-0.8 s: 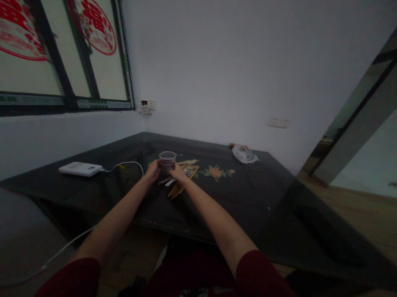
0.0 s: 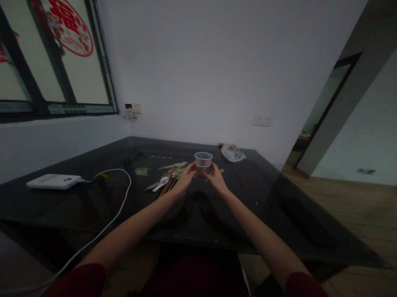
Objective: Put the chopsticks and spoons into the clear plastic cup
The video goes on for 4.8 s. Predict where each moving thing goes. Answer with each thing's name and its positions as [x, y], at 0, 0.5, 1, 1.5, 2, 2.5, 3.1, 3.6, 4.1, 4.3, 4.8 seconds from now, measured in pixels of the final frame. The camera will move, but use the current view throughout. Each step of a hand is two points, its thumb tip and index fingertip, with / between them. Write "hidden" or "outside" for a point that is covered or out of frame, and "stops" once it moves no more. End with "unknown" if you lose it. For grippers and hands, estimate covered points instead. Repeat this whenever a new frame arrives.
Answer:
clear plastic cup: [203, 163] [209, 170] [189, 160] [149, 161] [153, 164] stops
left hand: [196, 172]/[198, 162] [205, 181]/[203, 169] [191, 169]/[183, 157] [156, 167]/[144, 161] [158, 170]/[147, 163] [155, 164]/[137, 152] [169, 178]/[169, 174] unknown
right hand: [204, 174]/[208, 160] [211, 181]/[215, 169] [204, 184]/[205, 167] [204, 190]/[203, 176] [206, 188]/[205, 177] [208, 189]/[204, 184] [177, 187]/[177, 178] [165, 188]/[166, 178] [164, 186]/[164, 178] [164, 187]/[164, 177] [165, 187]/[166, 180]

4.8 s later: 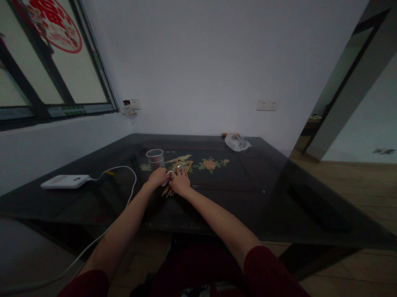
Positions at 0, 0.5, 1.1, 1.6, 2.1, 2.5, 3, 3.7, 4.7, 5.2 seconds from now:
bunch of chopsticks and spoons: [176, 177] [176, 177] [176, 178] [180, 178] [195, 179] [215, 182] [235, 186] stops
left hand: [170, 175]/[169, 176] [170, 177]/[170, 176] [170, 176]/[169, 176] [174, 176]/[173, 176] [192, 178]/[189, 179] [210, 180]/[206, 182] [228, 182]/[226, 188] [227, 183]/[225, 183] [228, 182]/[226, 180] [212, 168]/[214, 166]
right hand: [170, 181]/[170, 173] [171, 180]/[172, 174] [168, 181]/[172, 171] [173, 181]/[176, 172] [191, 184]/[192, 174] [212, 188]/[209, 178] [233, 191]/[227, 182] [241, 181]/[239, 173] [237, 186]/[239, 180] [246, 173]/[242, 172]

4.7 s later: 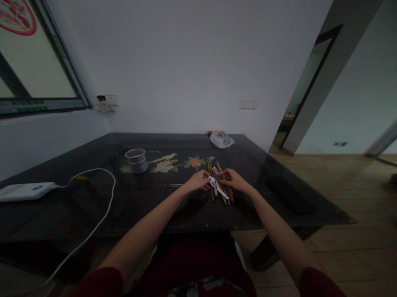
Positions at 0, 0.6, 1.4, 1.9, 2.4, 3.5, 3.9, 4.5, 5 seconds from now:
clear plastic cup: [136, 161] [136, 161] [136, 161] [138, 160] [161, 158] [195, 165] [195, 168] [196, 171] [196, 171]
left hand: [212, 179]/[210, 177] [195, 166]/[197, 163] [122, 160]/[125, 159] [130, 158]/[134, 160] [156, 164]/[157, 157] [195, 173]/[191, 162] [196, 176]/[192, 165] [196, 180]/[193, 167] [196, 181]/[193, 167]
right hand: [220, 182]/[223, 176] [229, 168]/[225, 168] [146, 167]/[149, 157] [139, 173]/[141, 161] unknown

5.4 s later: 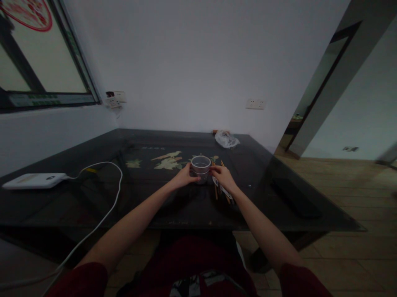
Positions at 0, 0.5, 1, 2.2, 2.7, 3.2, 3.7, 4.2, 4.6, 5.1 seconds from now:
pair of wooden chopsticks: hidden hidden hidden hidden [232, 177] [235, 180] [238, 175] [230, 159] [220, 155] [217, 163]
left hand: [200, 179]/[197, 165] [200, 177]/[196, 163] [193, 161]/[188, 151] [233, 202]/[238, 192] [233, 200]/[237, 193] [233, 198]/[237, 191] [232, 193]/[236, 186] [225, 177]/[228, 172] [219, 177]/[220, 176] [217, 182]/[215, 182]
right hand: [212, 171]/[207, 169] [213, 171]/[208, 168] [219, 166]/[215, 163] [228, 176]/[227, 169] [229, 175]/[229, 169] [230, 177]/[233, 170] [233, 173]/[234, 168] [229, 158]/[226, 151] [218, 162]/[216, 155] [216, 168]/[213, 163]

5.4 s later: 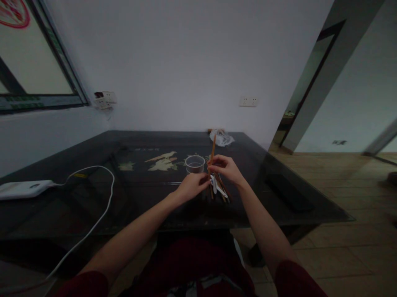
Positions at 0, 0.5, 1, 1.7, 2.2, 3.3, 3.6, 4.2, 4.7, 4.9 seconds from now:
pair of wooden chopsticks: [211, 163] [209, 167] [210, 168] [212, 168] [211, 168] [197, 146] [197, 153] stops
left hand: [211, 182]/[210, 183] [209, 181]/[210, 183] [211, 182]/[210, 183] [211, 182]/[210, 185] [198, 166]/[200, 163] [198, 177]/[193, 165] stops
right hand: [209, 169]/[209, 164] [208, 172]/[210, 171] [210, 168]/[209, 165] [211, 166]/[210, 165] [211, 165]/[213, 166] [195, 139]/[198, 142] [193, 148]/[196, 150] stops

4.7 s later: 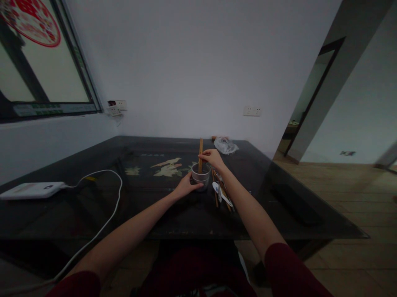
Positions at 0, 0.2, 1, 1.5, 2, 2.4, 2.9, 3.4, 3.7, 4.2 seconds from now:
left hand: [203, 185]/[199, 172] [203, 185]/[199, 171] [203, 185]/[199, 172] [203, 185]/[199, 172] [203, 185]/[199, 172] [203, 185]/[198, 172] [202, 184]/[197, 171] [202, 185]/[198, 171] [202, 183]/[196, 169] [193, 170]/[186, 157]
right hand: [198, 156]/[200, 157] [198, 157]/[200, 158] [198, 156]/[199, 156] [198, 156]/[199, 156] [197, 155]/[199, 156] [197, 155]/[199, 156] [221, 167]/[221, 169] [225, 171]/[225, 175] [224, 173]/[224, 177] [223, 175]/[223, 179]

